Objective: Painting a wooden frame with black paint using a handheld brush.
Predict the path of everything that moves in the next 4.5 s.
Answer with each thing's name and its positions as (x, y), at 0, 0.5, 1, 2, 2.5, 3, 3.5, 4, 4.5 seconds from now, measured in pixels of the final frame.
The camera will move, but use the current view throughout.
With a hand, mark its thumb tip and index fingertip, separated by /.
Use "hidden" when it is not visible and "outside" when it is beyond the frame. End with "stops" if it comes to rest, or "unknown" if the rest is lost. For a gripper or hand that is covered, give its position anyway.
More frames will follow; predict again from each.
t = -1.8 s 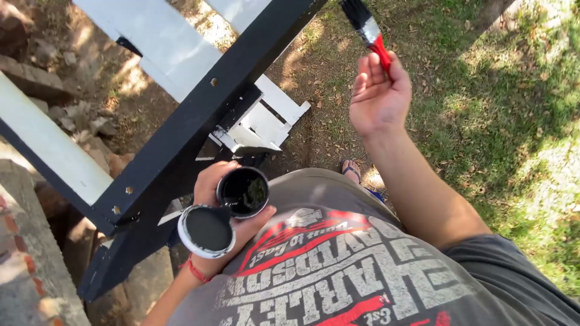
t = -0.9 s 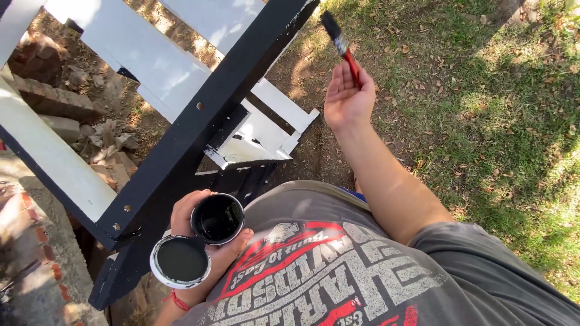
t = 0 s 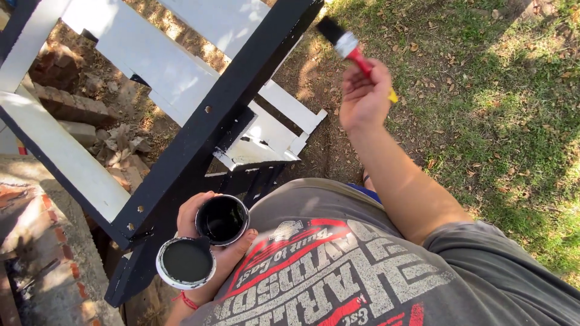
red-handled paintbrush: (355, 55) (356, 53) (340, 59) (331, 52) (309, 80) (311, 81) (303, 90) (336, 77) (340, 68)
right hand: (370, 67)/(362, 61) (371, 72)/(368, 61) (355, 73)/(349, 66) (344, 64)/(334, 58) (320, 93)/(313, 89) (331, 90)/(325, 84) (325, 92)/(320, 88) (352, 83)/(349, 80) (355, 68)/(350, 67)

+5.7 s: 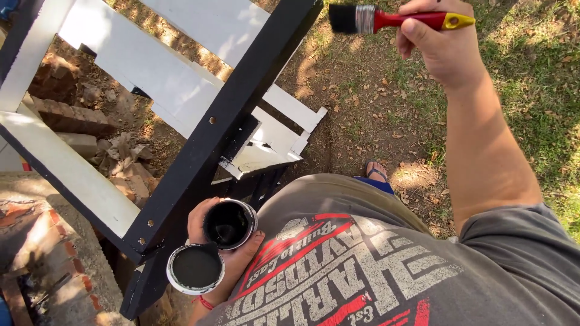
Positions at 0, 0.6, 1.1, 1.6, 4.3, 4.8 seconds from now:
red-handled paintbrush: (390, 20) (375, 13) outside outside hidden (372, 32)
small can of black paint with attached lid: (228, 226) (247, 220) (257, 225) (245, 235) (242, 223) (242, 228)
left hand: (261, 233)/(217, 200) (279, 225)/(237, 197) (290, 229)/(245, 203) (279, 236)/(265, 239) (274, 228)/(231, 201) (274, 235)/(230, 206)
right hand: (406, 19)/(398, 16) (389, 10)/(374, 11) outside outside/(381, 9) unknown

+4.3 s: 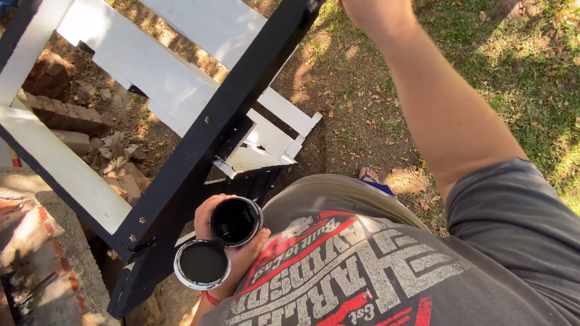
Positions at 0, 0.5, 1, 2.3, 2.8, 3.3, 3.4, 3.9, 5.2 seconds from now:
red-handled paintbrush: hidden (365, 45) (399, 11) (342, 86) (351, 59) (373, 25) (376, 30) (371, 42) (368, 51)

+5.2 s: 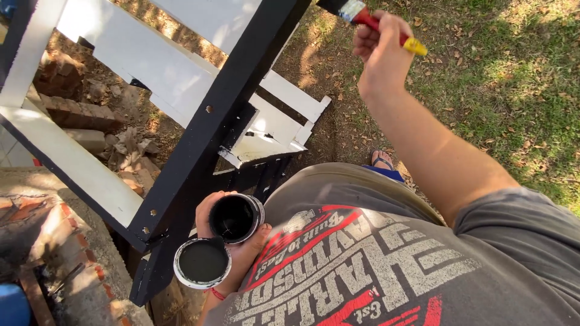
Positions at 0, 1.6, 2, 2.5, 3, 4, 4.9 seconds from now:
red-handled paintbrush: (365, 19) hidden (312, 209) (313, 190) (354, 116) (319, 72) (318, 72)
small can of black paint with attached lid: (235, 219) (272, 194) (264, 204) (261, 206) (268, 197) (245, 222) (246, 229)
left hand: (267, 226)/(223, 197) (297, 209)/(261, 171) (277, 215)/(249, 181) (271, 215)/(246, 183) (294, 213)/(258, 175) (270, 233)/(242, 202) (265, 237)/(245, 206)

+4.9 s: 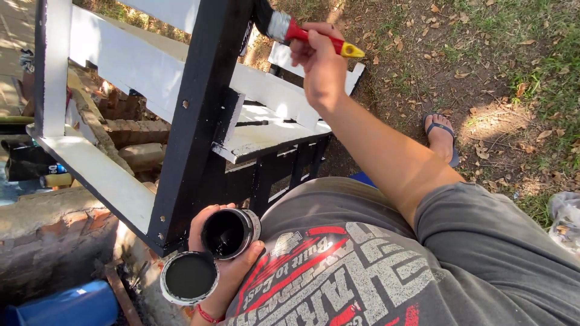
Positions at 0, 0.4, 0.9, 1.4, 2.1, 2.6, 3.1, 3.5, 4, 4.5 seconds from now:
red-handled paintbrush: (299, 34) (313, 18) (337, 7) (288, 46) (292, 78) (307, 74) outside (290, 71) outside outside
small can of black paint with attached lid: (229, 235) (229, 231) (228, 230) (229, 233) (232, 239) (233, 239) (245, 236) (242, 242) (247, 233) (249, 213)
left hand: (256, 242)/(224, 210) (258, 239)/(219, 205) (258, 236)/(221, 202) (256, 239)/(223, 207) (261, 245)/(226, 214) (265, 248)/(224, 212) (279, 247)/(234, 205) (274, 250)/(228, 216) (278, 242)/(232, 206) (285, 223)/(236, 183)
right hand: (314, 33)/(307, 30) (325, 16)/(318, 14) (345, 6)/(337, 7) (306, 45)/(298, 44) (305, 77)/(301, 75) (314, 72)/(312, 73) outside (300, 66)/(299, 67) outside outside

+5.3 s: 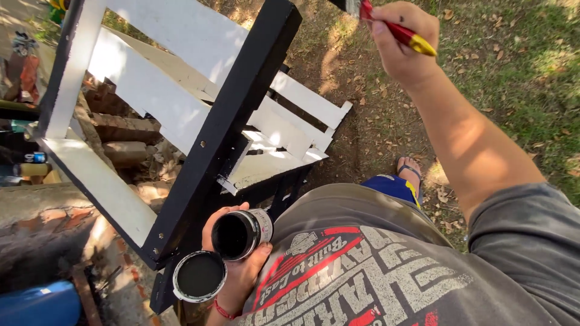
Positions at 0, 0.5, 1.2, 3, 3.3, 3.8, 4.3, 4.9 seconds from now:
red-handled paintbrush: (370, 12) outside outside hidden (305, 114) (232, 161) (211, 172) (228, 191)
small can of black paint with attached lid: (239, 235) (234, 233) (224, 230) (213, 252) (214, 254) (210, 266) (203, 272) (203, 273)
left hand: (268, 243)/(232, 209) (267, 235)/(228, 205) (254, 231)/(218, 202) (243, 257)/(200, 234) (242, 259)/(203, 234) (235, 272)/(195, 248) (223, 279)/(191, 253) (216, 286)/(192, 252)
right hand: (373, 22)/(367, 28) outside outside outside (308, 122)/(315, 107) (228, 152)/(233, 157) (207, 168)/(210, 170) (224, 190)/(229, 190)

